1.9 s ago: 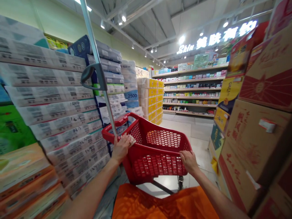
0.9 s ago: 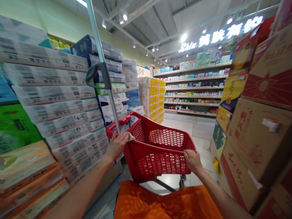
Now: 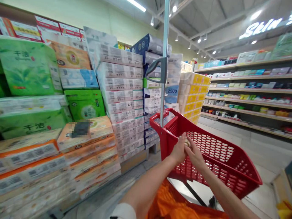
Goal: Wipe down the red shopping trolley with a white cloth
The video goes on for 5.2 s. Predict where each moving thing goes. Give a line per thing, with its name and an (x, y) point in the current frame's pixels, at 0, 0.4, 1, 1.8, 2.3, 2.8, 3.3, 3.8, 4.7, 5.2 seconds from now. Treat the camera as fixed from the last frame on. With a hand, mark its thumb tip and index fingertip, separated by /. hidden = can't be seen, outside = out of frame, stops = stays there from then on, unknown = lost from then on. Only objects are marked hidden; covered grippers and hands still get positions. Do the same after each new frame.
red shopping trolley: (205, 157) (200, 156) (195, 153) (198, 152) (201, 152) (212, 161) (208, 159) (191, 141) (187, 133) (189, 138)
white cloth: (187, 142) (175, 138) (230, 161) (231, 161) (211, 152) (191, 143) (175, 134) (181, 139) (184, 141) (183, 140)
left hand: (190, 149)/(186, 133) (165, 141)/(170, 131) (169, 143)/(172, 131) (172, 144)/(177, 132) (174, 146)/(178, 133) (169, 140)/(170, 128) (138, 129)/(134, 119) (88, 130)/(70, 126) (85, 138)/(60, 132) (91, 129)/(72, 124)
right hand: (185, 144)/(186, 136) (180, 140)/(177, 135) (232, 161)/(226, 160) (235, 165)/(228, 157) (214, 155)/(209, 150) (192, 148)/(186, 141) (176, 137)/(173, 130) (181, 143)/(179, 135) (185, 145)/(184, 136) (185, 145)/(182, 136)

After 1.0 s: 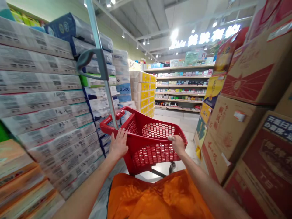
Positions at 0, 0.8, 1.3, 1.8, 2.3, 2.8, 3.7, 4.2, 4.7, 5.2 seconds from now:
red shopping trolley: (148, 143) (150, 141) (153, 140) (158, 144) (157, 144) (144, 134) (140, 128) (143, 131) (154, 141) (161, 141)
white cloth: (171, 139) (172, 138) (160, 137) (145, 135) (130, 133) (136, 135) (139, 136) (138, 136) (128, 129) (141, 133)
left hand: (125, 144)/(127, 131) (129, 143)/(131, 130) (130, 144)/(133, 131) (123, 141)/(122, 129) (79, 143)/(69, 132) outside outside outside unknown
right hand: (172, 138)/(169, 139) (174, 140)/(170, 136) (162, 138)/(159, 136) (146, 140)/(141, 135) (131, 135)/(127, 130) (136, 139)/(134, 132) (141, 139)/(138, 132) (140, 139)/(137, 132) (132, 131)/(128, 125) (145, 138)/(141, 133)

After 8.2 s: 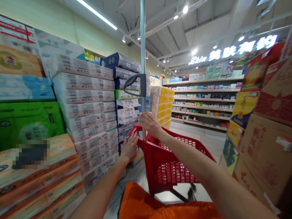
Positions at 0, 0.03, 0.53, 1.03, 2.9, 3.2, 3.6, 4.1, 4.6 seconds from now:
red shopping trolley: (171, 161) (171, 162) (176, 160) (180, 161) (180, 161) (180, 161) (180, 161) (173, 151) (173, 152)
white cloth: (146, 116) (145, 121) (148, 152) (150, 156) hidden hidden (144, 163) (162, 141) (174, 153)
black smartphone: (31, 155) (31, 155) (31, 155) (31, 155) outside (4, 144) (43, 154) stops
left hand: (134, 150)/(138, 137) (134, 150)/(138, 138) (134, 150)/(139, 138) (152, 161)/(152, 163) (26, 160)/outside (29, 153)/outside (62, 143)/(43, 137) (149, 157)/(150, 145) (165, 163)/(169, 152)
right hand: (144, 126)/(139, 123) (144, 130)/(139, 127) (146, 165)/(141, 163) (153, 160)/(149, 154) unknown

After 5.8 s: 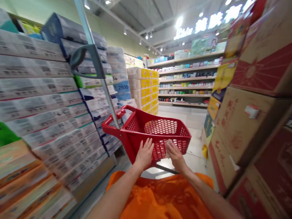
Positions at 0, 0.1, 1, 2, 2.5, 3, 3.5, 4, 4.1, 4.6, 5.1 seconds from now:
red shopping trolley: (151, 137) (149, 136) (149, 137) (150, 138) (150, 139) (150, 140) (146, 145) (145, 145) (146, 143) (149, 144) (151, 141)
white cloth: (169, 146) (175, 134) (187, 136) (155, 151) (135, 144) (117, 131) (98, 91) (102, 89) (102, 96) (108, 106) (111, 126)
left hand: (151, 154)/(154, 143) (155, 155)/(158, 144) (159, 156)/(163, 146) (139, 156)/(142, 145) (124, 159)/(128, 146) (110, 159)/(112, 145) (109, 138)/(111, 125) (110, 141)/(113, 127) stops
right hand: (170, 152)/(164, 146) (175, 146)/(170, 139) (187, 144)/(188, 136) (159, 154)/(151, 148) (140, 151)/(132, 146) (121, 147)/(116, 141) (102, 103)/(96, 99) (107, 105)/(100, 100) (108, 108)/(101, 103) (110, 116)/(101, 112) (119, 129)/(110, 126)

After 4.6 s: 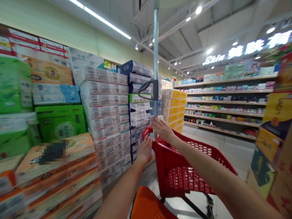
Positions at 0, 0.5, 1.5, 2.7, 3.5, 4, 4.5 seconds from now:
red shopping trolley: (187, 165) (189, 163) (184, 159) (184, 160) (187, 162) (185, 161) (185, 161)
white cloth: (156, 120) (154, 137) (183, 156) (214, 166) (157, 148) (162, 159) (179, 170)
left hand: (150, 152)/(152, 139) (150, 152)/(152, 140) (165, 157)/(167, 146) (166, 159)/(168, 147) (149, 154)/(151, 143) (150, 165)/(153, 153) (165, 171)/(169, 159)
right hand: (156, 129)/(150, 124) (159, 141)/(152, 137) (187, 158)/(183, 154) (209, 164)/(205, 157) (157, 160)/(153, 154) (164, 167)/(158, 160) (181, 177)/(175, 170)

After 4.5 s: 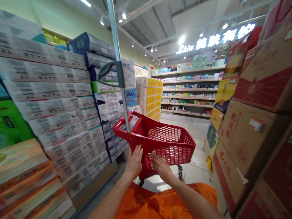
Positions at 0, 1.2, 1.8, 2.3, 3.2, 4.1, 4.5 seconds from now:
red shopping trolley: (157, 146) (156, 144) (155, 142) (157, 145) (163, 145) (164, 144) (163, 148)
white cloth: (153, 156) (178, 151) (192, 145) (195, 139) (149, 134) (168, 133) (177, 130)
left hand: (139, 160)/(143, 148) (168, 161)/(172, 149) (166, 160)/(169, 148) (146, 148)/(149, 137) (135, 137)/(135, 131) (170, 141)/(165, 137) (167, 140)/(163, 129)
right hand: (155, 161)/(149, 156) (182, 157)/(175, 150) (196, 153)/(192, 146) (192, 144)/(188, 139) (152, 135)/(149, 130) (174, 139)/(168, 135) (179, 134)/(173, 127)

